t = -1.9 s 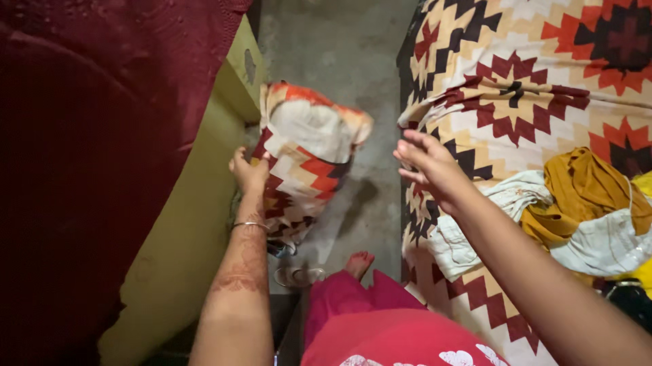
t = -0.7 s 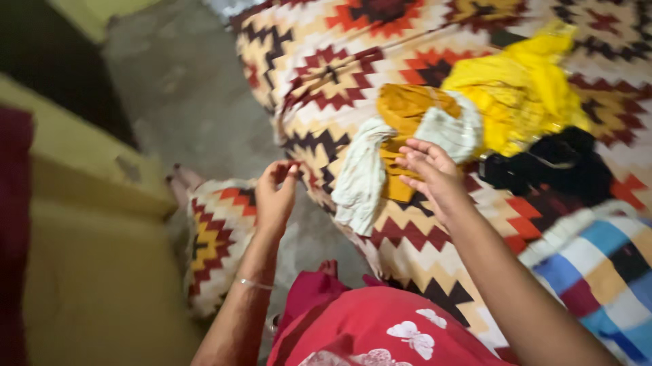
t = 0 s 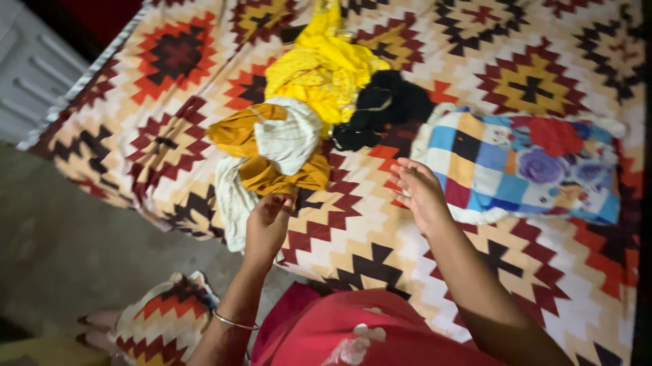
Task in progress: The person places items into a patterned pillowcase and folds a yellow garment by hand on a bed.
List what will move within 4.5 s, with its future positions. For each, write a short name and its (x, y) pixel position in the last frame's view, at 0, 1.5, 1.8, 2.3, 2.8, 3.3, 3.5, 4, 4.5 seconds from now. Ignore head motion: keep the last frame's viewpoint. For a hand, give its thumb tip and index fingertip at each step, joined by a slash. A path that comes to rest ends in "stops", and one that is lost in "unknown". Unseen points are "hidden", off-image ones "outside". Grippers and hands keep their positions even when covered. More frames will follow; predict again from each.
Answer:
blue checkered floral pillow: (520, 166) (533, 147) (543, 135) (462, 146) (441, 146) (427, 145) (426, 147) (418, 75) (338, 95)
left hand: (289, 201)/(291, 199) (378, 131)/(378, 130) (367, 139)/(368, 139) (375, 186)/(371, 171) (398, 172)/(391, 153) (382, 156)/(379, 143) (383, 172)/(380, 159) (337, 180)/(339, 157) (319, 120)/(313, 122)
right hand: (403, 169)/(400, 161) (490, 178)/(477, 188) (491, 156)/(493, 160) (394, 195)/(400, 197) (375, 202)/(382, 192) (463, 139)/(461, 154) (466, 135)/(464, 143) (413, 99)/(425, 83) (357, 166)/(366, 153)

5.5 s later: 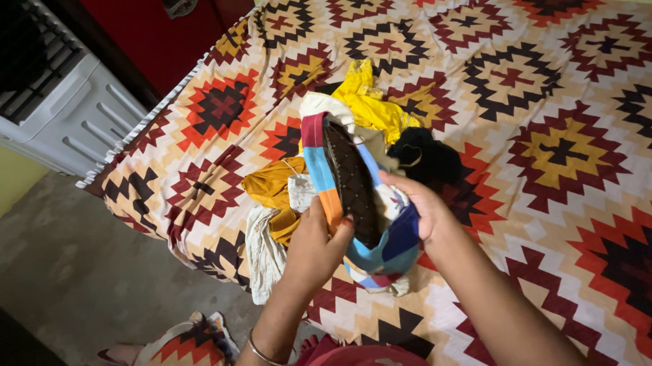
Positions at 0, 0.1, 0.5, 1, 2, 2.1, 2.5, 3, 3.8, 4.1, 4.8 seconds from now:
blue checkered floral pillow: (357, 193) (356, 193) (350, 199) (325, 204) (350, 206) (341, 215) (216, 306) outside outside (178, 358) (178, 358)
left hand: (349, 217)/(326, 207) (346, 218)/(326, 208) (300, 200)/(306, 200) (307, 219)/(316, 208) (281, 248)/(290, 241) (270, 250)/(280, 245) (189, 349)/(74, 304) outside outside outside outside
right hand: (384, 171)/(377, 177) (379, 175)/(371, 176) (372, 183)/(367, 174) (320, 302)/(335, 211) (370, 214)/(341, 193) (366, 218)/(334, 206) (259, 317)/(236, 310) outside outside outside (101, 365)/(91, 362)

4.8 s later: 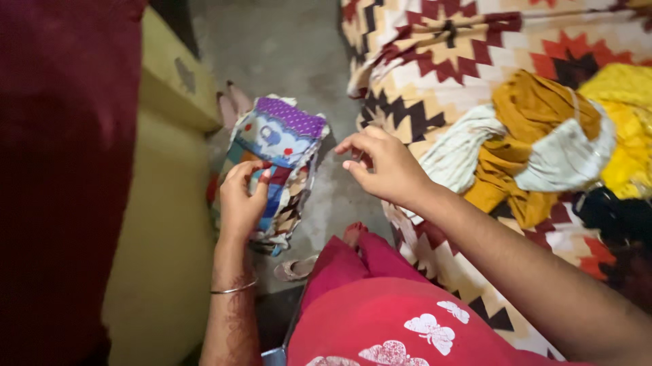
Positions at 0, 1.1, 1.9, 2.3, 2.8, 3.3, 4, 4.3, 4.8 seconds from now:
mustard yellow trousers: (525, 142) (525, 142) (626, 201) outside outside outside outside outside outside
left hand: (265, 173)/(262, 163) (440, 204)/(436, 202) (556, 272)/(571, 279) outside (637, 256)/(641, 273) outside outside outside outside
right hand: (348, 166)/(342, 154) (581, 289)/(583, 279) (622, 322)/(597, 307) (615, 320)/(596, 297) outside outside outside outside outside

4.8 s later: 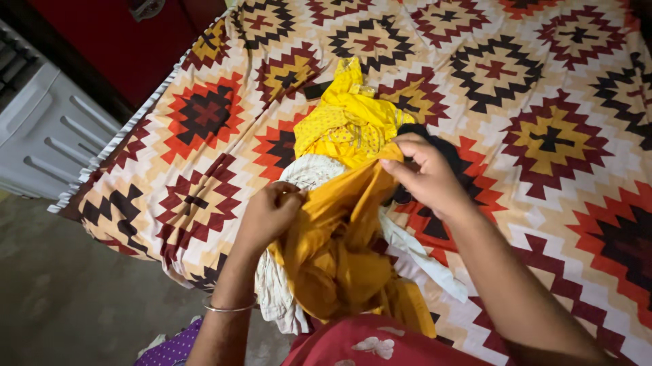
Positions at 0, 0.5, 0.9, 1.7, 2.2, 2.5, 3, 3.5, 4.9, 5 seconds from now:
mustard yellow trousers: (341, 244) (349, 254) (336, 236) (319, 211) (373, 205) (368, 186) (356, 156) (397, 62) outside outside
left hand: (300, 199)/(297, 202) (369, 194)/(360, 193) (255, 102)/(271, 108) (172, 95)/(182, 110) (268, 195)/(272, 164) (237, 147)/(243, 121) (159, 11)/outside outside unknown
right hand: (386, 164)/(382, 159) (368, 176)/(362, 174) (372, 234)/(379, 226) (439, 181)/(456, 185) (567, 41)/(555, 37) (598, 16)/(580, 9) (492, 79)/(494, 40) outside unknown

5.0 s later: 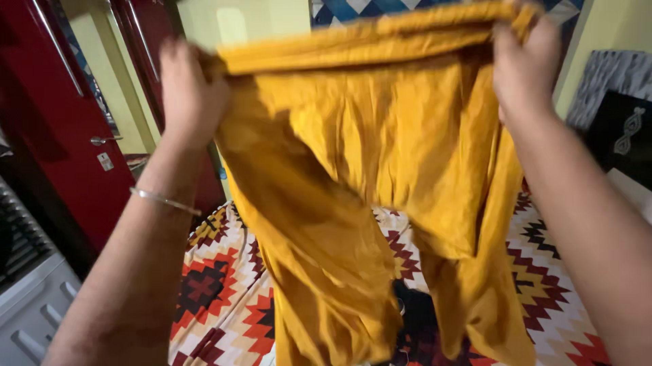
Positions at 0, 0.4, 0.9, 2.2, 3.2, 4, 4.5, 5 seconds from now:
mustard yellow trousers: (372, 178) (397, 244) (431, 299) (484, 294) outside outside outside (428, 353)
left hand: (210, 71)/(197, 47) (242, 184)/(244, 179) (307, 197)/(293, 177) outside/(447, 344) (314, 355)/(335, 330) (310, 278)/(329, 273) (306, 307)/(325, 315) outside
right hand: (500, 28)/(502, 14) (466, 116)/(458, 107) (415, 172)/(412, 158) (396, 234)/(384, 224) (405, 288)/(404, 276) (384, 321)/(352, 330) (406, 303)/(372, 308) (421, 298)/(387, 300)

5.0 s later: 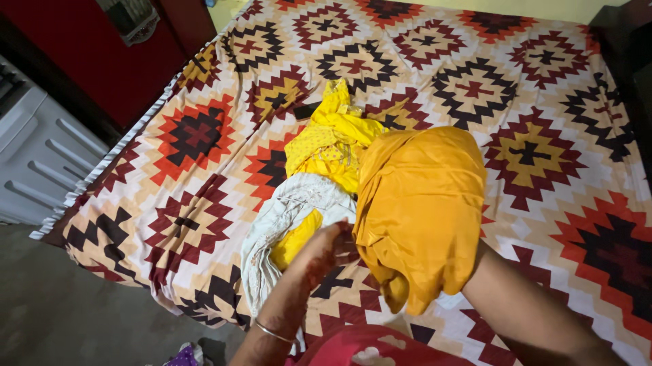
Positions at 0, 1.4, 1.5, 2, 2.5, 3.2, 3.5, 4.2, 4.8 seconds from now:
mustard yellow trousers: (420, 208) (383, 254) (378, 257) (344, 224) (368, 246) (347, 244) (317, 257) (255, 295) outside
left hand: (343, 222)/(363, 229) (318, 238)/(326, 228) (311, 236)/(322, 226) (356, 237)/(357, 217) (340, 229)/(350, 230) (323, 263)/(337, 262) (277, 286)/(309, 274) (217, 333)/(237, 311) outside
right hand: (425, 157)/(386, 157) (414, 222)/(392, 228) (431, 217)/(410, 221) (362, 292)/(373, 207) (389, 222)/(386, 203) (372, 244)/(367, 220) (347, 252)/(331, 247) (269, 259)/(256, 274) (169, 319)/(173, 333)

